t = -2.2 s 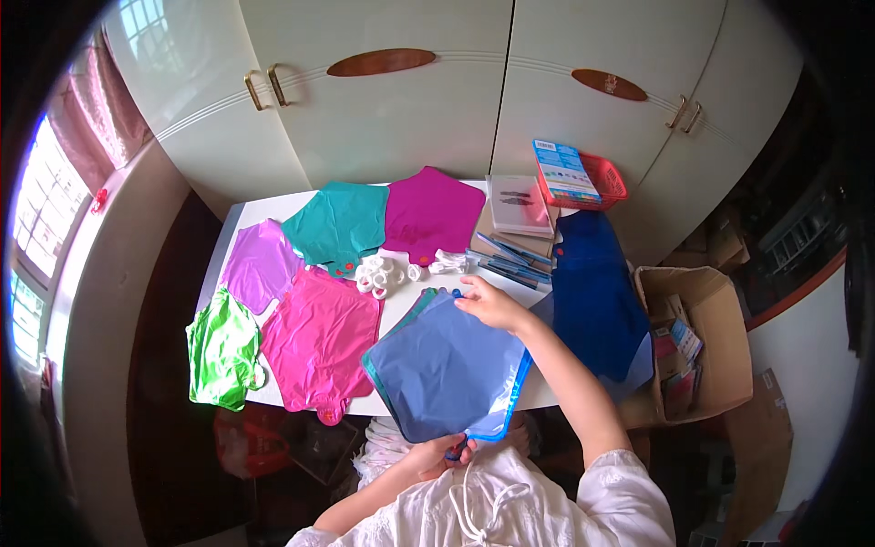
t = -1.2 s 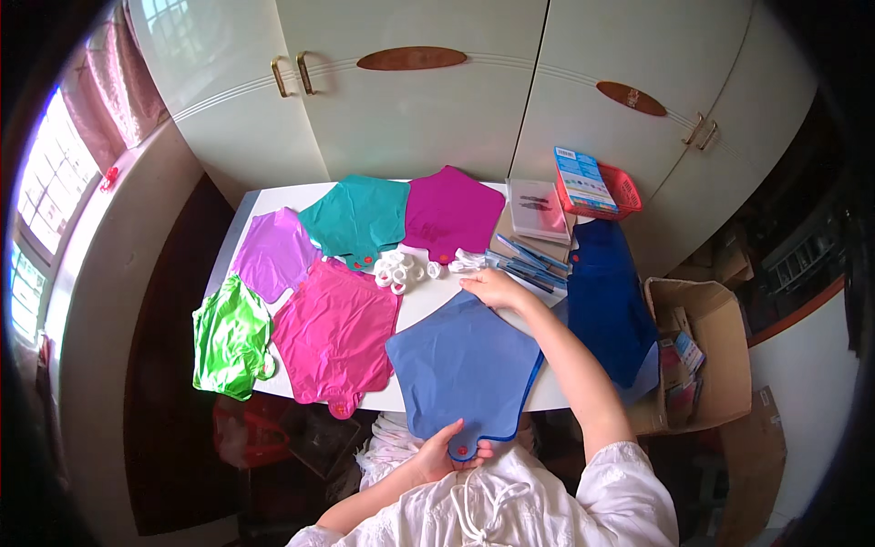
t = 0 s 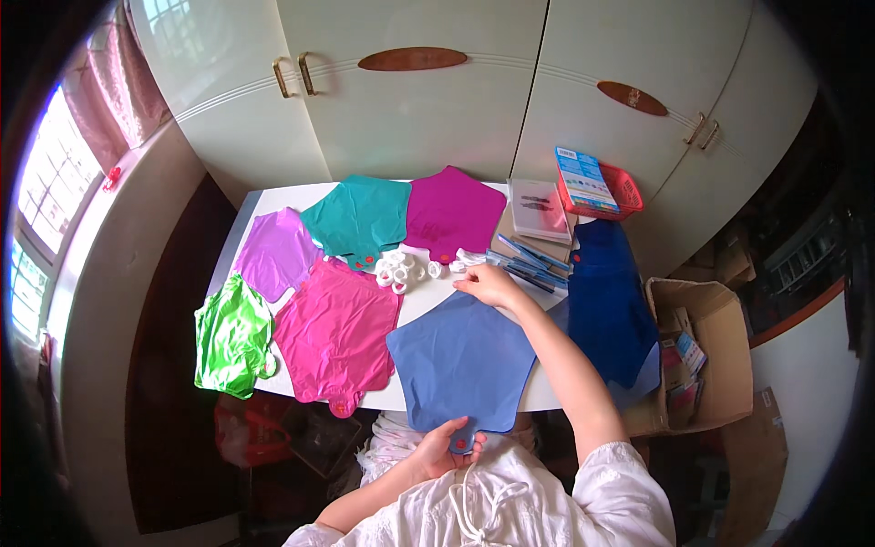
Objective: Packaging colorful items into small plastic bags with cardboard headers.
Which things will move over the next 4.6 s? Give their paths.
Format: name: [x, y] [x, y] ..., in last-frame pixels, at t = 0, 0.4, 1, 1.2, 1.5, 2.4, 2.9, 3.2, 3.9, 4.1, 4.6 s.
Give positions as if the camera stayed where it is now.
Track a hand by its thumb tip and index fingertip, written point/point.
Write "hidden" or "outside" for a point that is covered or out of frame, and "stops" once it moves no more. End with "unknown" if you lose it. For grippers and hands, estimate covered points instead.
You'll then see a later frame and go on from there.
stack of blue and pink foil balloons: [461, 362] [469, 361] [461, 353] [462, 350] [464, 351] [462, 353] [464, 354] [468, 353] [478, 357] stops
left hand: [464, 419]/[476, 428] [468, 422]/[473, 430] [463, 406]/[472, 418] [464, 408]/[479, 419] [466, 409]/[485, 420] [467, 413]/[483, 423] [425, 357]/[416, 350] [422, 348]/[406, 351] [456, 358]/[451, 347] [460, 358]/[453, 346] [445, 350]/[450, 322]
right hand: [456, 288]/[468, 288] [469, 297]/[471, 290] [473, 287]/[474, 278] [473, 285]/[474, 273] [471, 297]/[473, 272] [452, 340]/[456, 311] [449, 340]/[451, 310] [448, 343]/[445, 309] [460, 328]/[461, 313] [460, 325]/[468, 317] [469, 325]/[472, 318]

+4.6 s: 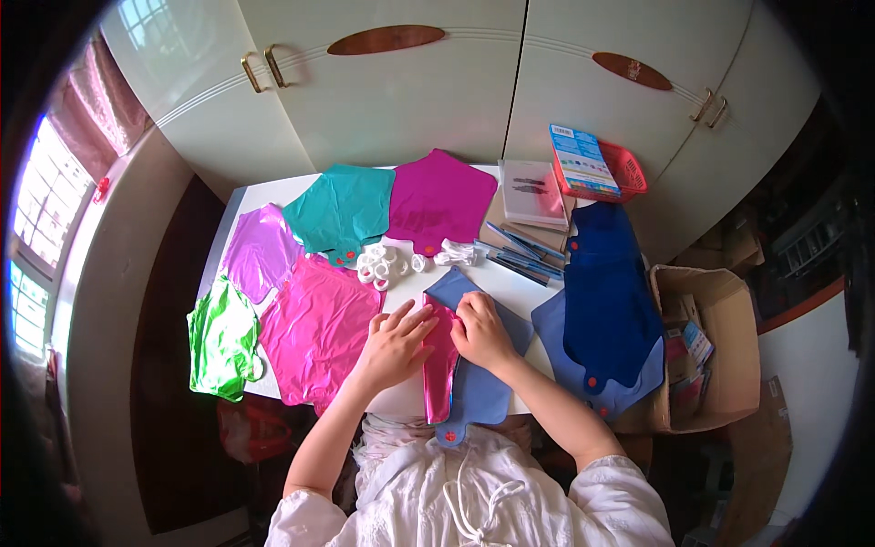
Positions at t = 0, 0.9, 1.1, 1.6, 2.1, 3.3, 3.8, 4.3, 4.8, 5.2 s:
right hand: [456, 322]/[460, 314] [447, 354]/[457, 334] [446, 364]/[453, 336] [446, 369]/[452, 335] [445, 377]/[452, 334] [451, 378]/[460, 320] [474, 302]/[491, 289] [499, 310]/[507, 290] [507, 345]/[521, 343] [454, 374]/[466, 336]

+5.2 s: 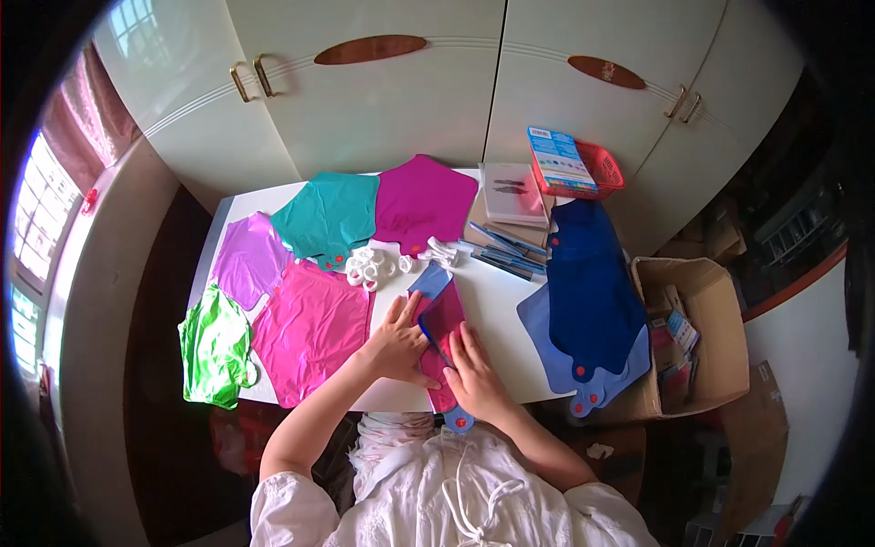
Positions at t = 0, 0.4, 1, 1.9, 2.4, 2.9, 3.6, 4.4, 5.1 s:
left hand: [436, 385]/[432, 329] [435, 385]/[437, 322] [437, 388]/[451, 318] [437, 380]/[436, 321] [433, 318]/[425, 314] [424, 317]/[418, 313] [425, 321]/[416, 315] [442, 306]/[456, 285] [451, 304]/[453, 277]
right hand: [446, 370]/[455, 332] [438, 364]/[450, 320] [496, 329]/[503, 311] [442, 364]/[443, 331] [442, 364]/[438, 336] [442, 367]/[438, 341] [445, 369]/[439, 343] [445, 373]/[436, 343] [463, 333]/[465, 315]

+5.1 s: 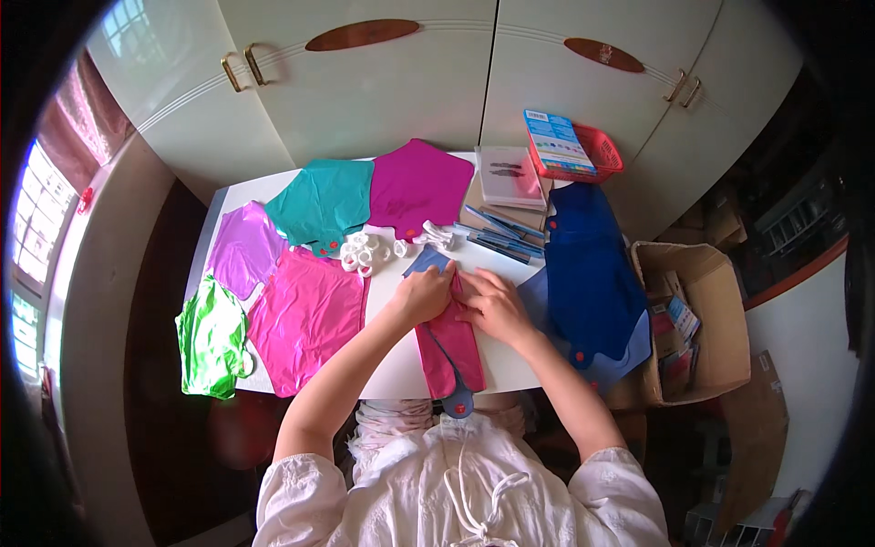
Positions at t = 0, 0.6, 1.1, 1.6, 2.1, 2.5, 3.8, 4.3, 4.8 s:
left hand: [447, 288]/[449, 261] [441, 287]/[448, 260] [414, 306]/[399, 261] [422, 329]/[408, 306] [426, 326]/[409, 326] [426, 331]/[408, 330] [425, 341]/[425, 330] [423, 340]/[421, 329] [421, 344]/[429, 328]
right hand: [460, 318]/[462, 300] [474, 395]/[464, 352] [452, 369]/[452, 349] [451, 369]/[443, 347] [447, 358]/[444, 349] [447, 357]/[446, 346] [452, 355]/[451, 345] [452, 357]/[445, 342] [453, 356]/[445, 339]

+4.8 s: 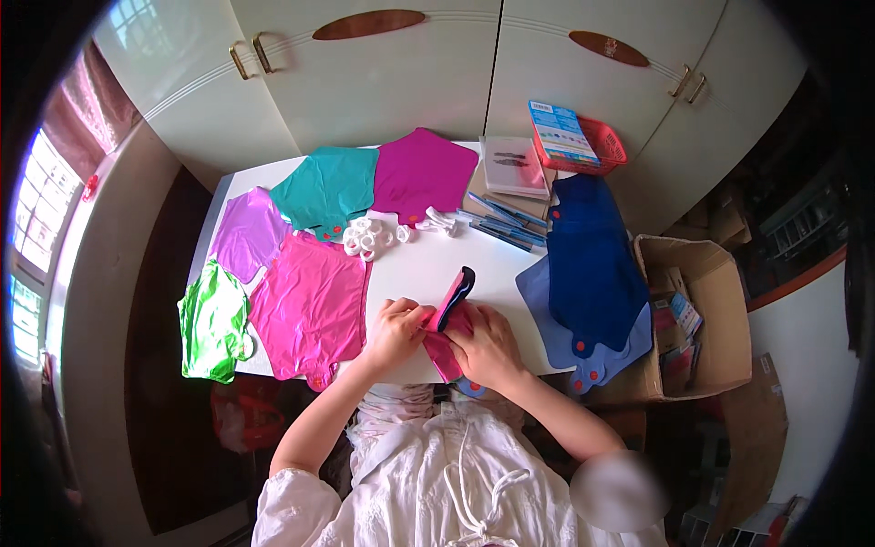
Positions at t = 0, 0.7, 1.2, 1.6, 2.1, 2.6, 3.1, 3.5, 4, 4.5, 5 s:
stack of blue and pink foil balloons: [448, 327] [464, 347] [463, 353] [460, 353] stops
left hand: [422, 329]/[430, 313] [421, 343]/[440, 324] [423, 344]/[439, 324] [415, 347]/[428, 321] [412, 362]/[420, 339] [414, 358]/[412, 333] [435, 375]/[426, 333] [424, 371]/[415, 329] [419, 399]/[432, 380] [429, 405]/[435, 387] [423, 402]/[432, 381]
right hand: [454, 341]/[446, 324] [479, 364]/[465, 323] [470, 334]/[450, 328] [472, 337]/[449, 329] [473, 341]/[447, 335] [471, 341]/[447, 337] [471, 342]/[446, 337] [471, 341]/[445, 337] [471, 343]/[444, 338] [468, 353]/[443, 350] [470, 351]/[443, 348]

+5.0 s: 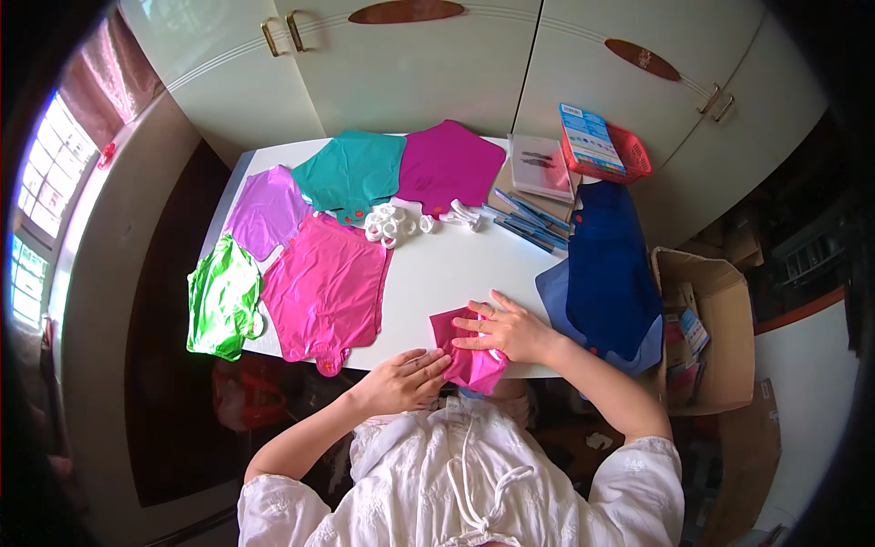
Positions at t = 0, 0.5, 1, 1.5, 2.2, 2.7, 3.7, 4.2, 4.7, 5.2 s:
stack of blue and pink foil balloons: [469, 350] [470, 351] [467, 359] [456, 337] [453, 332] [450, 335] [466, 322] stops
left hand: [432, 395]/[444, 374] [431, 390]/[450, 368] [437, 376]/[448, 366] [422, 341]/[421, 340] [420, 338]/[414, 341] [418, 338]/[412, 342] [435, 306]/[436, 300] [431, 330]/[439, 320] [437, 322]/[436, 319] [434, 319]/[434, 312]
right hand: [483, 347]/[456, 342] [485, 348]/[457, 343] [495, 377]/[457, 346] [473, 343]/[473, 344] [484, 323]/[481, 320] [471, 331]/[477, 324] [485, 298]/[483, 295] [489, 299]/[485, 295] [490, 296]/[479, 290] [486, 300]/[480, 299]

